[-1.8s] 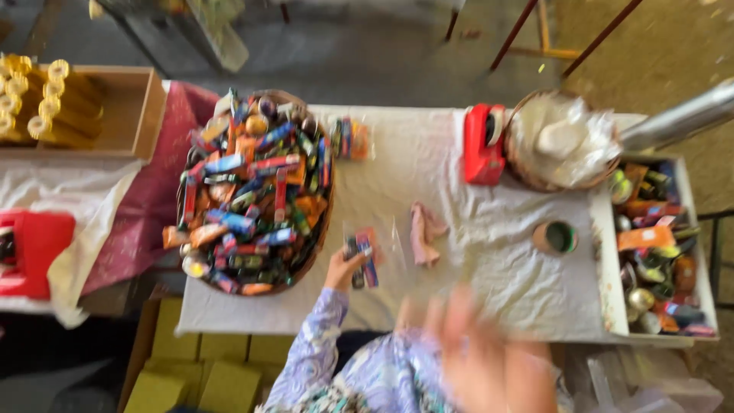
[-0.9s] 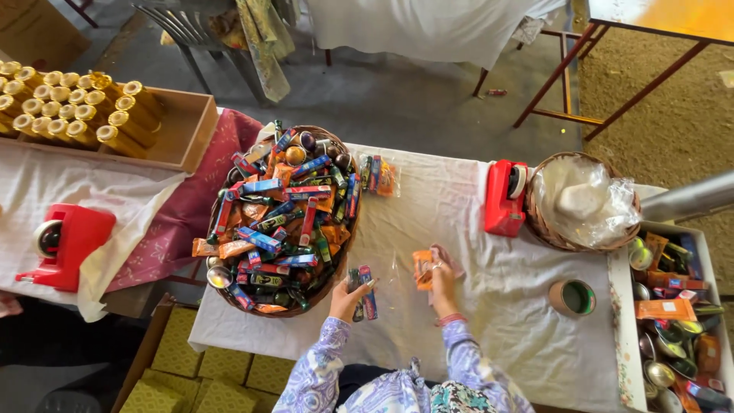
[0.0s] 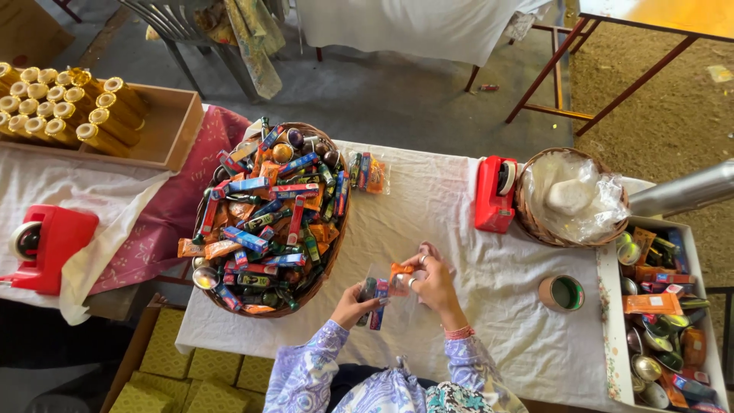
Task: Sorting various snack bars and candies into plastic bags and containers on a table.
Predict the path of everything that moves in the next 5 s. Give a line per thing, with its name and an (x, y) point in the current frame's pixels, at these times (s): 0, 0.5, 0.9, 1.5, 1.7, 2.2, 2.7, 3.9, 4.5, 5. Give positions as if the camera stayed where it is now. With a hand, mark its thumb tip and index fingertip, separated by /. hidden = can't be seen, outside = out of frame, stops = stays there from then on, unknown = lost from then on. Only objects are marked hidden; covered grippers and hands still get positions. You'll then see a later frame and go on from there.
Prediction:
clear plastic bag with small items: (376, 301) (381, 302) (379, 300) (386, 295) (387, 292) (385, 294) (383, 294) (384, 292) (383, 288) (386, 286)
orange packet: (401, 276) (396, 303) (391, 306) (398, 297) (399, 298) (398, 297) (400, 294) stops
left hand: (383, 301)/(382, 289) (384, 306)/(383, 294) (380, 305)/(381, 294) (374, 297)/(374, 285) (372, 294)/(372, 282) (367, 291)/(366, 288) (364, 293)/(364, 290) (363, 283)/(363, 279) (361, 280)/(356, 277) (374, 294)/(372, 274)
right hand: (405, 276)/(404, 263) (404, 294)/(402, 286) (400, 300)/(402, 269) (404, 298)/(406, 293) (411, 298)/(409, 294) (410, 296)/(408, 290) (413, 291)/(409, 287) (415, 281)/(416, 276) (408, 292)/(404, 282) (408, 292)/(405, 278)

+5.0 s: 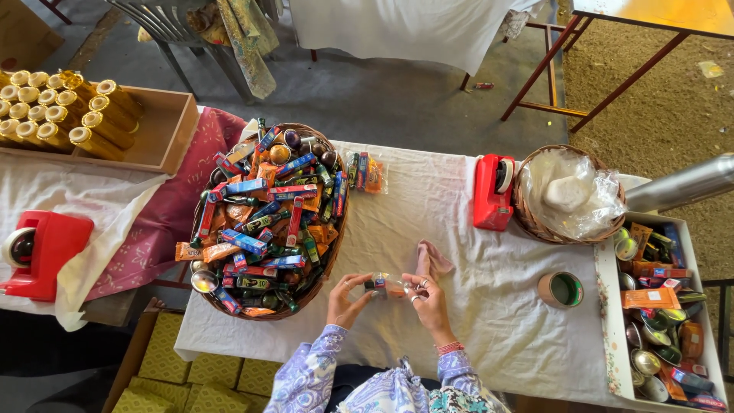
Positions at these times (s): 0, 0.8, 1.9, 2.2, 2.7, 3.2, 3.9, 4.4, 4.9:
clear plastic bag with small items: (384, 286) (384, 285) (381, 293) (379, 292) (375, 266) (400, 202) (407, 177) stops
orange packet: (395, 289) (394, 289) (392, 299) (390, 297) hidden hidden hidden (417, 185) (417, 185)
left hand: (372, 294)/(370, 273) (366, 289)/(367, 274) (363, 271)/(359, 272) (361, 271)/(356, 273) (357, 291)/(344, 271) (358, 297)/(341, 271) (359, 300)/(342, 274) (356, 299)/(339, 272) (348, 310)/(335, 287)
right hand: (406, 291)/(403, 277) (408, 289)/(403, 279) (402, 273)/(405, 270) (395, 284)/(404, 267) (369, 294)/(368, 260) (394, 226)/(395, 195) (401, 202)/(402, 171) (424, 299)/(435, 274) (426, 312)/(436, 290)

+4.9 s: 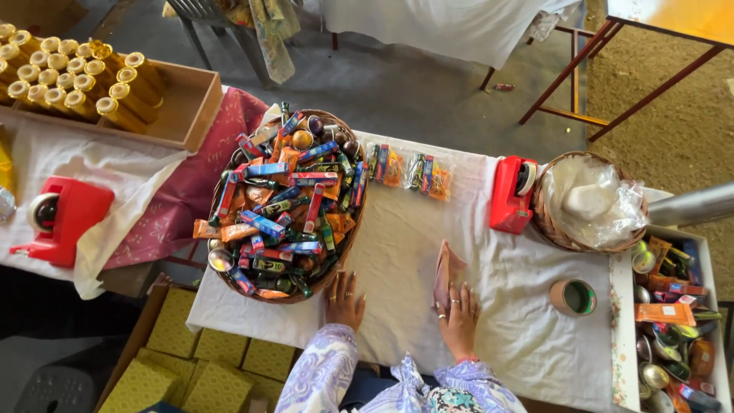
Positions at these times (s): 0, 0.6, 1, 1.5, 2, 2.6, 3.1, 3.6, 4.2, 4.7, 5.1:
small dark green bottle: hidden hidden hidden hidden hidden (266, 261) (308, 278) (283, 249) (262, 240) (245, 232) (210, 236)
orange packet: (237, 232) (237, 232) (237, 232) (237, 232) (237, 232) (237, 232) (237, 232) (237, 232) (233, 225) (230, 220) (211, 222)
left hand: (364, 297)/(353, 273) (326, 319)/(320, 305) (274, 278)/(266, 264) (289, 266)/(294, 248) (290, 259)/(294, 241) (274, 267)/(265, 252) (298, 278)/(308, 268) (287, 246)/(284, 236) (253, 231)/(250, 203) (257, 238)/(248, 224) (211, 216)/(210, 203)
right hand: (440, 306)/(452, 285) (441, 312)/(453, 292) (441, 313)/(443, 288) (433, 315)/(440, 291) (431, 317)/(439, 294) (439, 307)/(443, 297) (426, 304)/(432, 295) (426, 309)/(433, 297) stops

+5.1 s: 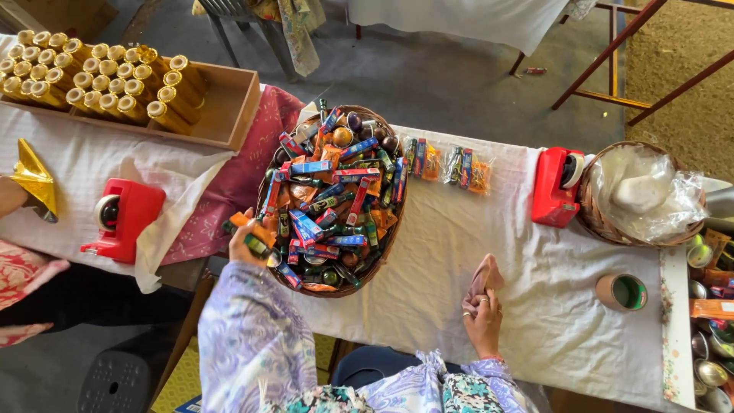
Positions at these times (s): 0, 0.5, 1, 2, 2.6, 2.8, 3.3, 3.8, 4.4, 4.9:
pink cloth: (483, 281) (486, 287) (481, 286) (469, 279) (476, 284) (492, 281) hidden hidden hidden (477, 253)
small dark green bottle: (251, 241) (258, 173) (316, 217) (425, 298) (423, 265) (416, 259) (441, 268) (453, 250) (472, 260) (457, 258)
orange packet: (252, 228) hidden hidden hidden (435, 271) (434, 270) (426, 277) stops
left hand: (251, 222)/(249, 209) (282, 175)/(273, 172) (290, 177)/(277, 171) (428, 272)/(431, 276) (429, 273)/(421, 258) (420, 269)/(410, 250) (434, 261)/(449, 260) (446, 253)/(447, 239) (456, 265)/(467, 257) (454, 256)/(465, 245)
right hand: (466, 308)/(473, 300) (468, 308)/(476, 302) (464, 312)/(472, 304) (472, 292)/(468, 282) (495, 291)/(489, 279) (506, 293)/(507, 274) (461, 284)/(458, 259) (467, 290)/(460, 263) (477, 265)/(480, 237) (468, 275)/(467, 245)

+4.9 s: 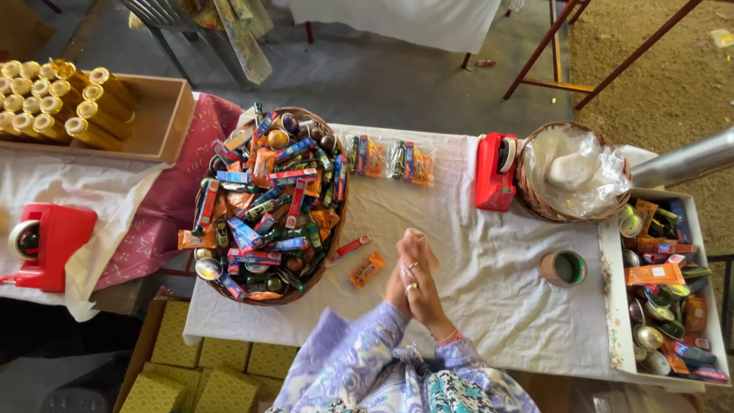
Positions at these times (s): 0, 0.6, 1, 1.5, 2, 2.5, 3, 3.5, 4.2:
pink cloth: (416, 249) (417, 257) (424, 273) (412, 271) (432, 268) (408, 318) (408, 320) (408, 323) (404, 285)
small dark green bottle: (407, 256) (393, 255) (384, 255) (411, 292) (416, 279) (388, 257) (400, 264) (384, 267) (387, 252)
left hand: (402, 254)/(414, 241) (407, 265)/(422, 260) (381, 252)/(391, 251) (411, 276)/(420, 294) (418, 286)/(416, 277) (388, 255)/(391, 251) (395, 266)/(410, 259) (377, 252)/(392, 249) (382, 250)/(386, 241)
right hand: (410, 271)/(406, 242) (417, 260)/(419, 234) (431, 281)/(422, 272) (431, 257)/(422, 248) (454, 257)/(448, 252) (413, 301)/(402, 286) (407, 283)/(400, 258) (406, 305)/(396, 285) (405, 293)/(393, 271)

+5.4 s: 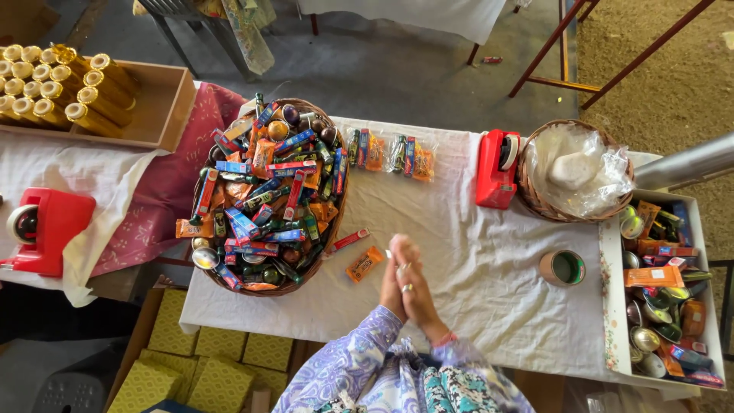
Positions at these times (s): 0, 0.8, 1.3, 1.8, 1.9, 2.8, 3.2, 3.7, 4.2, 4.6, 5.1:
pink cloth: (401, 249) (436, 268) (430, 265) (406, 276) (399, 279) hidden hidden (418, 274) (414, 253) (402, 277) (398, 295)
small dark green bottle: hidden (424, 291) (420, 278) (404, 277) (390, 262) (383, 250) (406, 262) (395, 266) (403, 272) (387, 269) (378, 263)
left hand: (389, 254)/(404, 241) (425, 273)/(425, 299) (415, 269)/(421, 283) (395, 260)/(400, 253) (377, 252)/(395, 254) (381, 251)/(391, 245) (404, 263)/(420, 263) (389, 259)/(400, 255) (395, 261)/(407, 258) (388, 261)/(394, 257) (374, 252)/(382, 252)
right hand: (405, 264)/(408, 235) (441, 248)/(429, 267) (431, 243)/(426, 253) (414, 255)/(412, 241) (399, 285)/(393, 267) (406, 292)/(392, 270) (415, 263)/(413, 243) (426, 277)/(413, 255) (423, 275)/(412, 252) (415, 287)/(401, 273) (412, 292)/(397, 280)

